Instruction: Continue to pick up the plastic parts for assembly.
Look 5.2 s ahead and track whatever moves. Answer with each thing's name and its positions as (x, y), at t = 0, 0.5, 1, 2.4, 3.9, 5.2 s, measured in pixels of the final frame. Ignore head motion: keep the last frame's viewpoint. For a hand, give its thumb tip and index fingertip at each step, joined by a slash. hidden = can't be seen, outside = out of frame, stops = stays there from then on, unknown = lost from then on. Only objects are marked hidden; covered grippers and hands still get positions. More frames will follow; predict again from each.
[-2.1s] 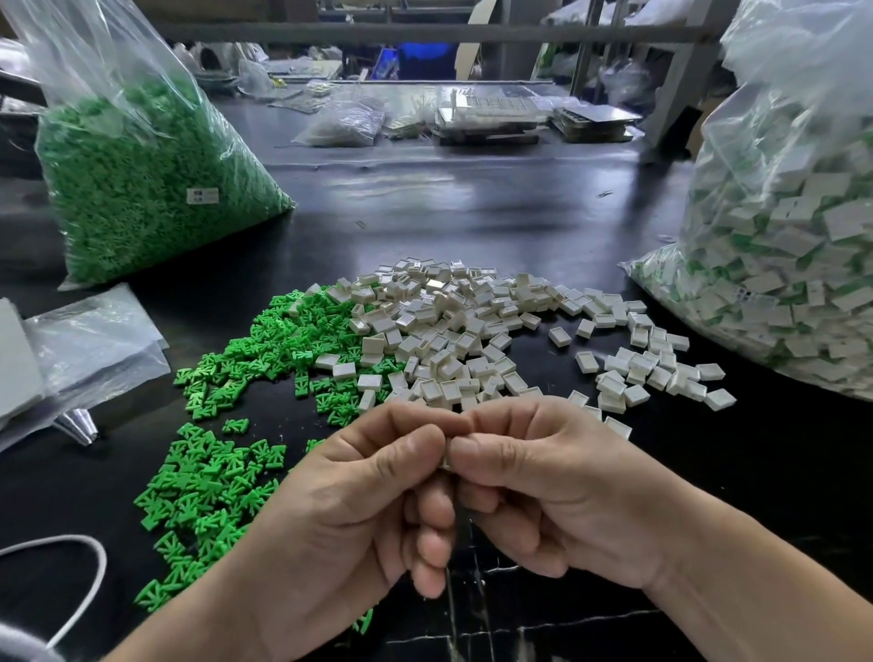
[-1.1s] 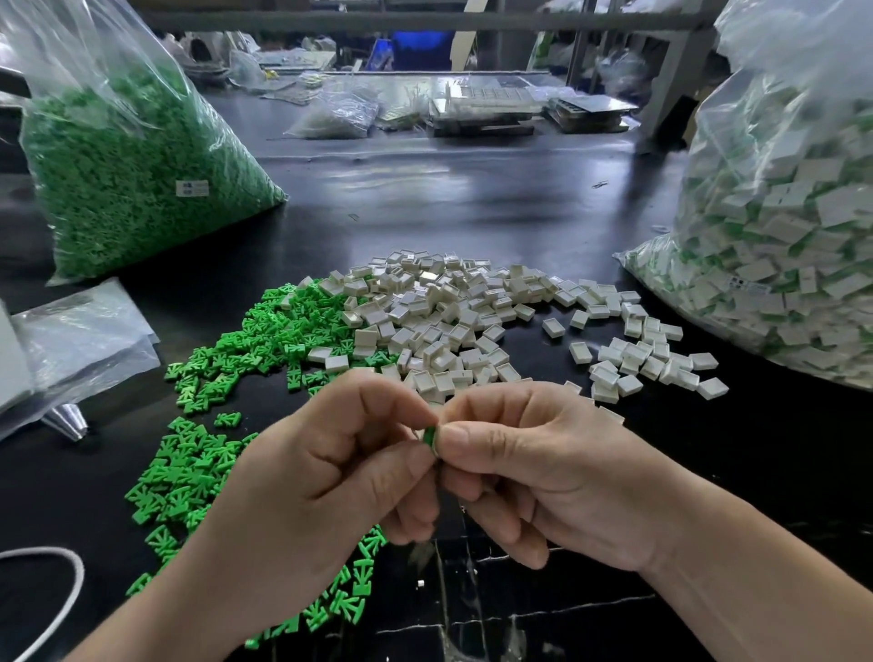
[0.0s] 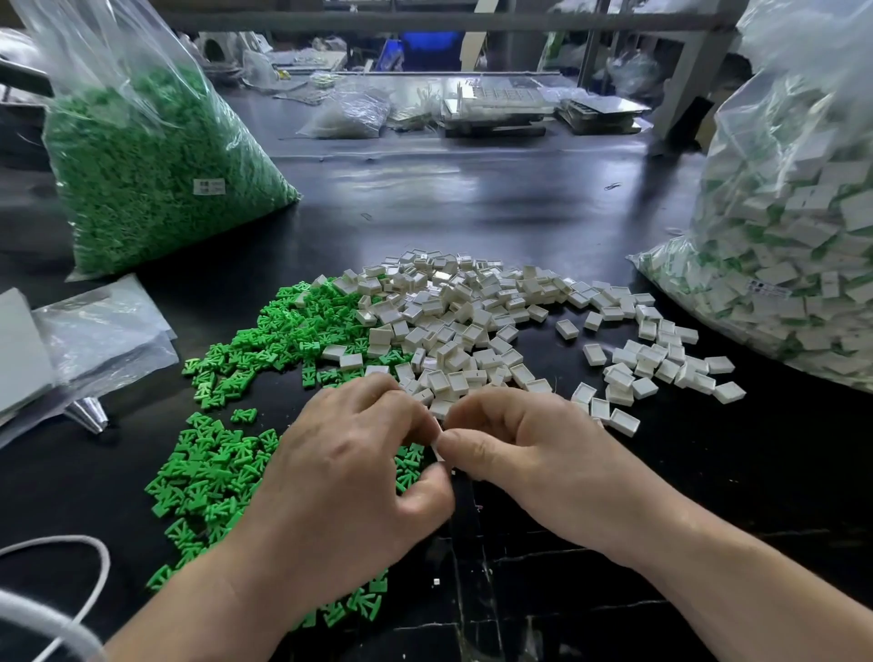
white plastic housing: hidden (526, 438) (520, 452) hidden (503, 470) hidden
green plastic clip: hidden (531, 445) (526, 461) hidden (516, 486) hidden
white plastic housing: (438, 449) (478, 410) (469, 418) (445, 447) (453, 422) hidden
left hand: (446, 470)/(435, 450) (364, 416)/(342, 390) (394, 453)/(378, 438) (439, 447)/(444, 460) (446, 434)/(454, 409) (418, 486)/(415, 462)
right hand: (438, 435)/(440, 436) (472, 429)/(447, 408) (460, 408)/(454, 423) (443, 440)/(452, 467) (449, 413)/(453, 439) (438, 458)/(447, 443)

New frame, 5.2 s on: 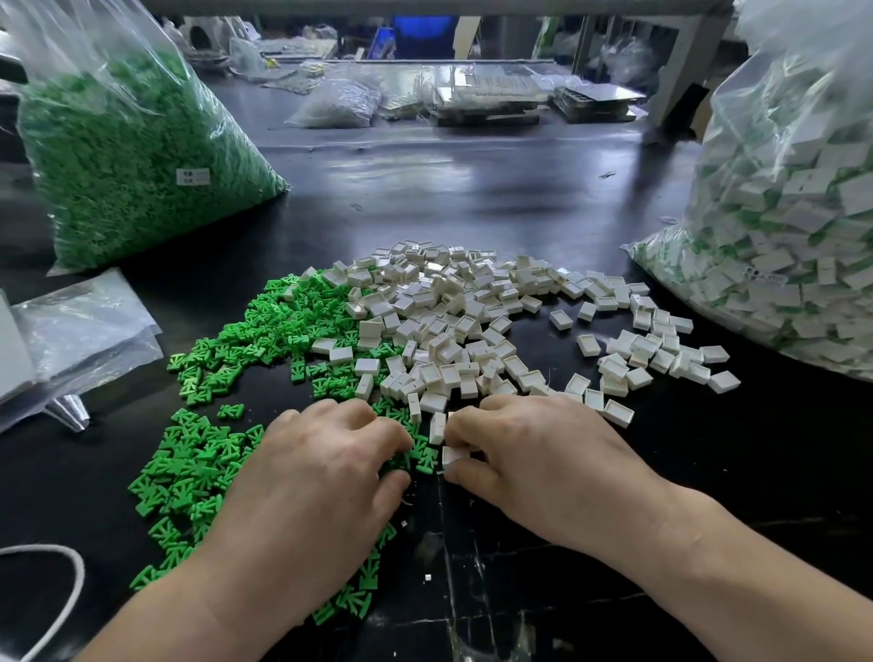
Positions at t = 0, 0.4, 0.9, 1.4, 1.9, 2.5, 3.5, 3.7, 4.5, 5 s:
white plastic housing: (454, 456) (456, 433) (453, 414) (456, 414) (454, 400) (444, 395) (437, 405) (443, 398) (449, 404) (454, 409)
green plastic clip: hidden hidden hidden (385, 410) (432, 402) (425, 403) hidden hidden hidden (440, 409)
left hand: (409, 481)/(406, 456) (401, 471)/(392, 469) (392, 404)/(412, 385) (375, 420)/(401, 408) (427, 419)/(424, 412) (424, 417)/(421, 410) (429, 431)/(425, 429) (437, 424)/(425, 426) (332, 343)/(445, 452) (444, 422)/(438, 411)
right hand: (429, 453)/(439, 437) (441, 429)/(457, 432) (443, 443)/(421, 426) (450, 433)/(436, 427) (455, 410)/(449, 421) (437, 407)/(415, 407) (430, 412)/(420, 437) (434, 399)/(425, 434) (348, 479)/(315, 506) (452, 402)/(460, 440)

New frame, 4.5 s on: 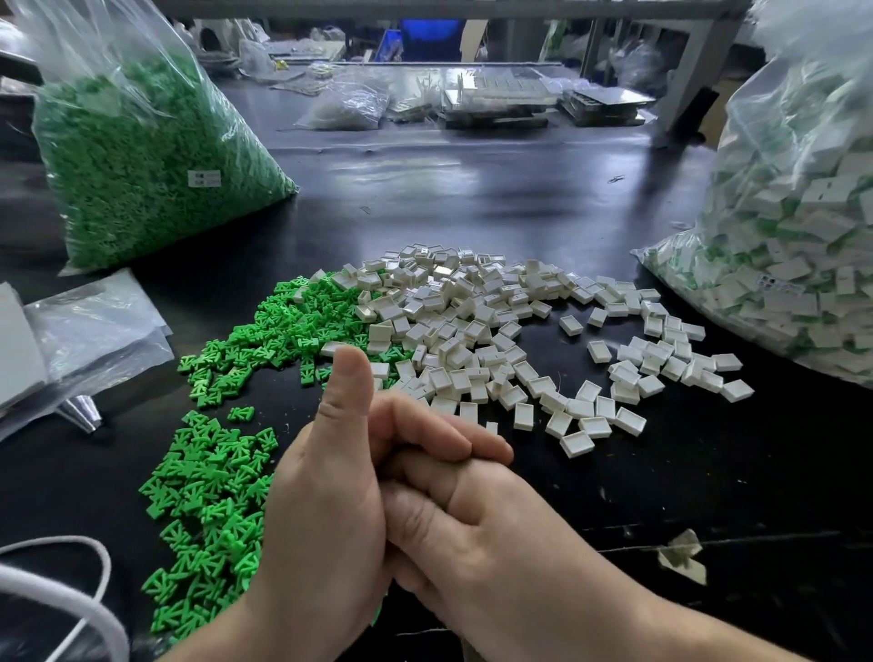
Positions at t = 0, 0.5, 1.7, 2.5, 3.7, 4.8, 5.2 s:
white plastic housing: hidden (527, 486) hidden (545, 477) hidden hidden hidden
green plastic clip: hidden (505, 471) hidden (522, 453) hidden hidden hidden
white plastic housing: hidden hidden (484, 442) (460, 421) (453, 416) (449, 401) (448, 394)
green plastic clip: hidden hidden hidden (440, 410) (441, 418) (442, 398) (442, 390)
left hand: (349, 351)/(461, 461) (459, 430)/(452, 419) (401, 449)/(389, 444) (428, 421)/(434, 405) (429, 407)/(448, 402) (459, 433)/(467, 418) (446, 414)/(457, 391)
right hand: (362, 486)/(330, 514) (467, 410)/(475, 449) (452, 436)/(459, 415) (471, 417)/(443, 405) (452, 411)/(457, 450) (452, 428)/(427, 458) (450, 400)/(476, 455)

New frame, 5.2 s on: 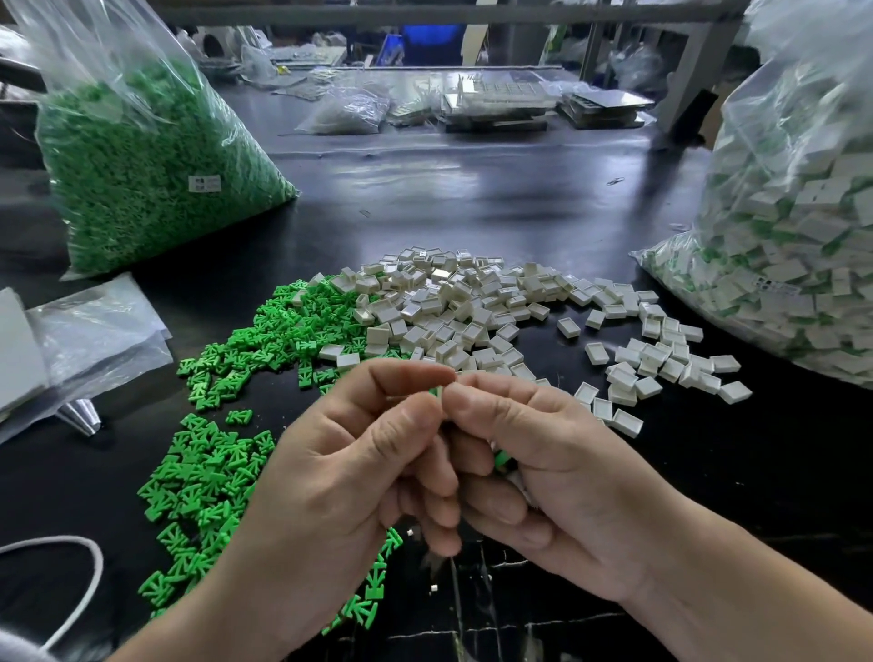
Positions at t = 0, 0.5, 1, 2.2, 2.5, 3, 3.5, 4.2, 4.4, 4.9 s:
white plastic housing: (441, 396) (494, 417) hidden hidden hidden hidden hidden hidden hidden hidden
green plastic clip: (435, 392) (474, 419) hidden hidden hidden hidden hidden hidden hidden hidden
white plastic housing: hidden hidden (462, 427) (454, 414) (455, 419) (445, 421) (448, 429) hidden hidden hidden
left hand: (438, 416)/(450, 393) (420, 420)/(419, 401) (437, 456)/(417, 424) (415, 488)/(423, 459) (430, 438)/(429, 427) (433, 429)/(438, 412) (445, 413)/(477, 406) (457, 442)/(468, 415) stops
right hand: (443, 401)/(469, 456) (476, 422)/(484, 432) (441, 447)/(424, 402) (451, 433)/(440, 416) (452, 420)/(450, 430) (448, 422)/(439, 443) (452, 427)/(412, 431) (446, 429)/(435, 455) (442, 428)/(412, 455) (440, 429)/(410, 452)

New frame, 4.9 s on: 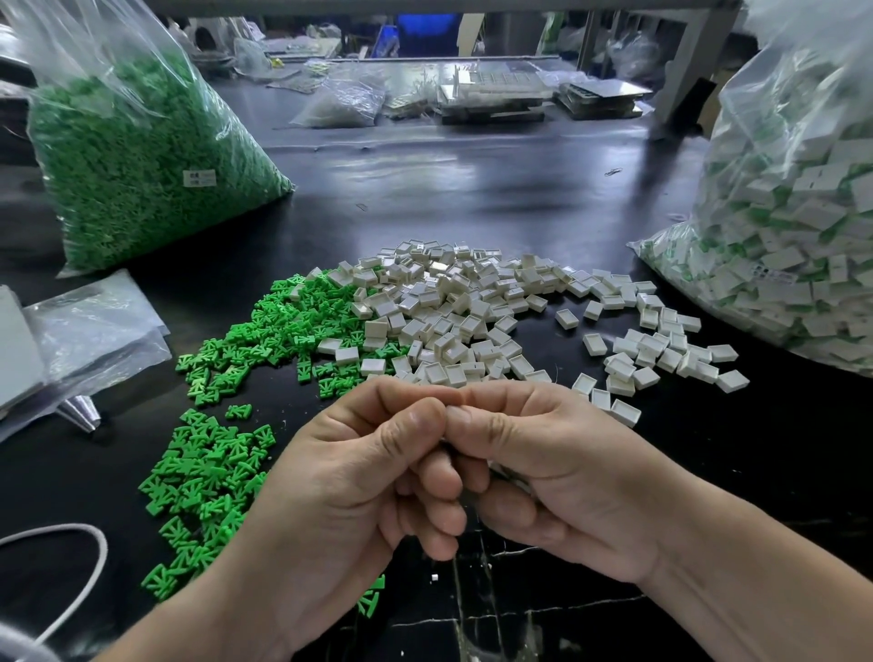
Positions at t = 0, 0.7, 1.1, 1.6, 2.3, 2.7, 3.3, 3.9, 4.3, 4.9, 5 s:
white plastic housing: hidden (432, 413) (426, 427) (413, 435) (491, 366) (469, 396) (450, 415) (451, 424) hidden hidden hidden
left hand: (455, 428)/(464, 409) (426, 410)/(420, 389) (424, 440)/(420, 425) (433, 443)/(434, 411) (425, 432)/(416, 418) (423, 457)/(411, 455) (436, 430)/(437, 422) (445, 409)/(472, 410) (455, 411)/(469, 403) (457, 442)/(454, 424) (456, 422)/(459, 414)
right hand: (437, 420)/(409, 444) (501, 397)/(497, 395) (493, 403)/(469, 390) (447, 407)/(451, 420) (478, 385)/(486, 382) (459, 426)/(461, 412) (443, 423)/(437, 432) (452, 428)/(448, 450) (452, 418)/(467, 452) (443, 437)/(452, 461) (443, 422)/(461, 459)

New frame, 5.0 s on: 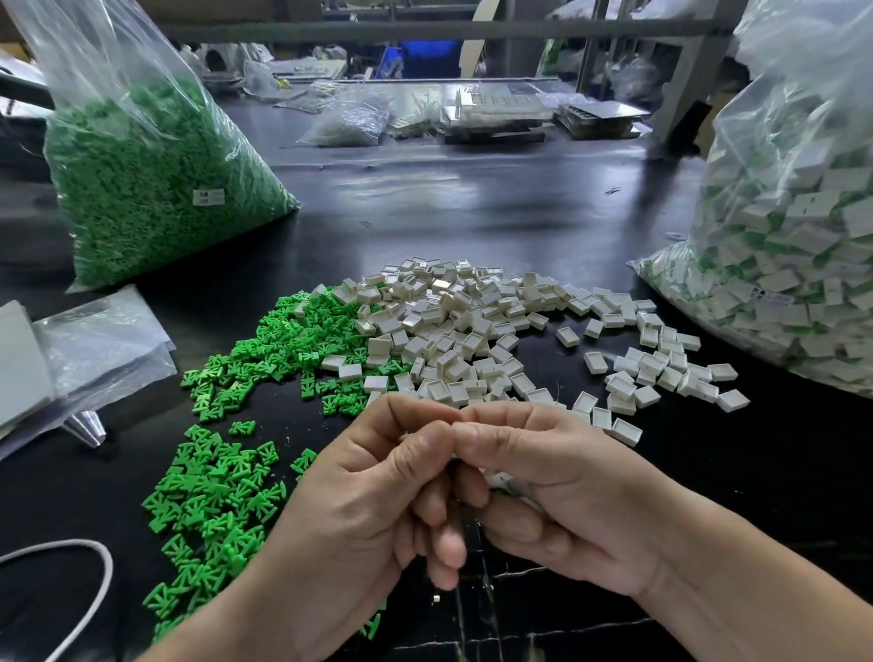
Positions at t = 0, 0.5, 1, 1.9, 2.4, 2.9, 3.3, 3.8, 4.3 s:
white plastic housing: hidden (438, 420) (445, 426) (458, 437) (459, 423) (463, 424) (461, 425) (452, 423) (447, 423)
left hand: (459, 443)/(462, 433) (434, 437)/(443, 371) (424, 468)/(430, 443) (463, 459)/(461, 370) (457, 421)/(453, 432) (440, 447)/(442, 442) (451, 476)/(434, 476) (424, 414)/(426, 423) (418, 422)/(433, 432)
right hand: (446, 441)/(464, 479) (537, 374)/(499, 347) (478, 398)/(487, 421) (455, 434)/(451, 459) (456, 433)/(437, 418) (462, 415)/(459, 420) (462, 418)/(457, 441) (455, 417)/(449, 434) (455, 417)/(446, 427)

